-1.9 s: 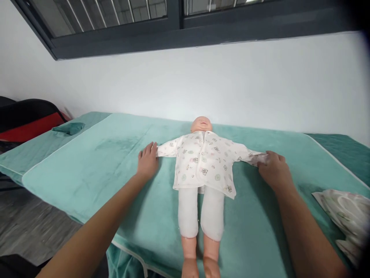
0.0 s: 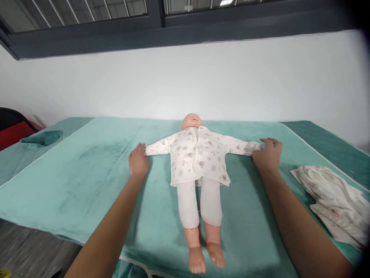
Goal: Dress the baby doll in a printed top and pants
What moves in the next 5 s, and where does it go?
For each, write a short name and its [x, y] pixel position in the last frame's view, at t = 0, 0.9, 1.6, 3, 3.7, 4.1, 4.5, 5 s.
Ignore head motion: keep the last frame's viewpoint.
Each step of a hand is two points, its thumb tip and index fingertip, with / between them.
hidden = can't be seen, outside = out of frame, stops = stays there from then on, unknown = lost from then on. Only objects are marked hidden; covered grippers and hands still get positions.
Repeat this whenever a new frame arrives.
printed baby pants: [334, 200] [334, 200] [334, 200] [334, 200] [334, 200] [334, 200] [334, 200] [353, 208]
baby doll: [198, 179] [198, 179] [198, 179] [198, 179] [198, 178] [199, 170] stops
left hand: [142, 158]/[144, 145] [140, 157]/[143, 145] [142, 155]/[147, 147] [147, 153]/[153, 150] [174, 150]/[172, 151] [178, 144]/[176, 141] [173, 153]/[174, 148] [196, 176]/[199, 159]
right hand: [257, 150]/[259, 140] [214, 184]/[214, 170] [223, 159]/[221, 156] [226, 158]/[219, 151] [217, 147]/[211, 148] [219, 144]/[211, 144] [256, 150]/[253, 147] [337, 231]/[338, 209]

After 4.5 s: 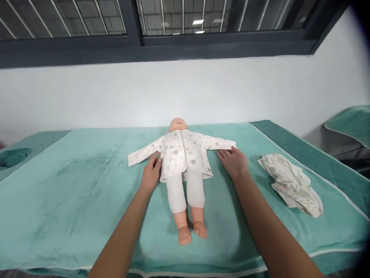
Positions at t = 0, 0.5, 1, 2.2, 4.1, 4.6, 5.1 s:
printed baby top: [184, 153] [182, 155] [180, 159] [199, 163] stops
printed baby pants: [291, 182] [285, 176] [287, 179] hidden [177, 245] [174, 231] [168, 232]
left hand: [160, 159]/[161, 154] [182, 176]/[183, 160] [146, 175]/[141, 174] [166, 196]/[174, 190] [181, 191]/[185, 172] [183, 203]/[186, 176] [171, 178]/[177, 164]
right hand: [230, 147]/[227, 145] [289, 202]/[288, 184] [250, 192]/[253, 180] unknown

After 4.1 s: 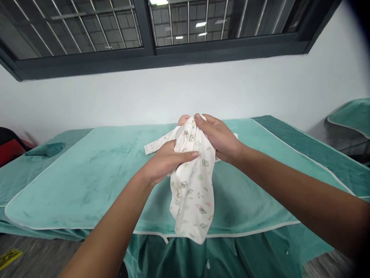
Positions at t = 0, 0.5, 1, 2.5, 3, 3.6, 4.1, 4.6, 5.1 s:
printed baby pants: [193, 179] [190, 177] [185, 179] [203, 208] [199, 186] [193, 176] [190, 175] [187, 175] [190, 179]
left hand: [195, 146]/[196, 143] [196, 157]/[196, 147] [187, 145]/[190, 141] [211, 188]/[213, 181] [201, 161]/[201, 160] [194, 154]/[193, 152] [195, 150]/[193, 152] [193, 140]/[189, 145] [192, 154]/[193, 151]
right hand: [197, 115]/[189, 129] [193, 135]/[187, 141] [190, 156]/[183, 158] [219, 193]/[215, 192] [217, 168]/[217, 169] [210, 157]/[210, 154] [192, 153]/[193, 156] [189, 159]/[188, 159] [190, 152]/[188, 151]

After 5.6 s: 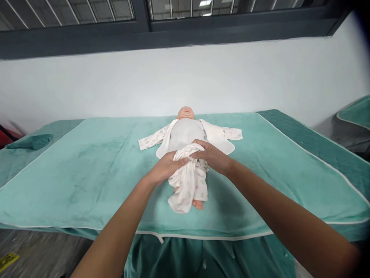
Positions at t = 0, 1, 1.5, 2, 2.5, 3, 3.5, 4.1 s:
printed baby pants: [188, 178] [189, 197] [190, 215] [188, 209] [183, 195] [184, 183] [187, 179] [188, 177]
left hand: [190, 159]/[190, 158] [182, 179]/[182, 171] [174, 212]/[175, 204] [174, 205]/[175, 205] [163, 176]/[165, 175] [165, 162]/[168, 159] [167, 156]/[170, 151] [165, 152]/[162, 148]
right hand: [189, 156]/[188, 152] [186, 173]/[185, 174] [188, 186]/[192, 184] [188, 182]/[190, 185] [189, 176]/[185, 175] [186, 165]/[186, 166] [183, 159]/[186, 159] [198, 155]/[201, 158]

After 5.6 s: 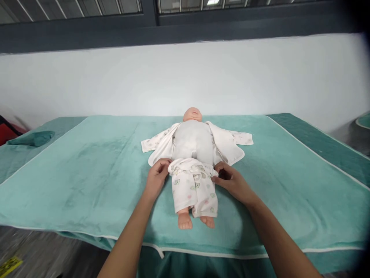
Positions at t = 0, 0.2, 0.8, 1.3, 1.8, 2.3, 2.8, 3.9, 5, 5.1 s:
printed baby pants: [194, 186] [195, 185] [195, 185] [195, 176] [195, 174] [196, 172] [196, 173] [195, 172] [197, 161] [197, 161]
baby doll: [194, 150] [194, 150] [194, 150] [194, 150] [194, 150] [194, 150] [194, 150] [195, 140] stops
left hand: [170, 166]/[171, 168] [172, 168]/[173, 165] [174, 170]/[171, 171] [172, 145]/[169, 149] [179, 140]/[178, 142] [179, 132]/[178, 137] [179, 144]/[182, 141] [179, 143]/[180, 135] [183, 137]/[183, 134] [183, 137]/[184, 135]
right hand: [213, 176]/[217, 175] [215, 175]/[219, 176] [216, 173]/[221, 176] [214, 147]/[217, 151] [210, 143]/[211, 144] [207, 131]/[210, 135] [212, 147]/[210, 147] [210, 146]/[209, 149] [204, 137]/[203, 135] [204, 137]/[204, 135]

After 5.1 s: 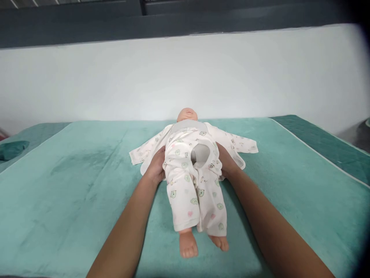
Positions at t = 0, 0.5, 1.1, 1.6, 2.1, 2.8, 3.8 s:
left hand: [178, 151]/[178, 147] [177, 148]/[174, 149] [171, 144]/[172, 142] [182, 141]/[177, 141] [173, 127]/[169, 130] [172, 125]/[171, 130] [169, 151]/[172, 148]
right hand: [203, 150]/[203, 146] [210, 143]/[213, 146] [210, 143]/[211, 141] [202, 142]/[205, 141] [195, 125]/[198, 126] [194, 123]/[196, 127] [204, 147]/[204, 149]

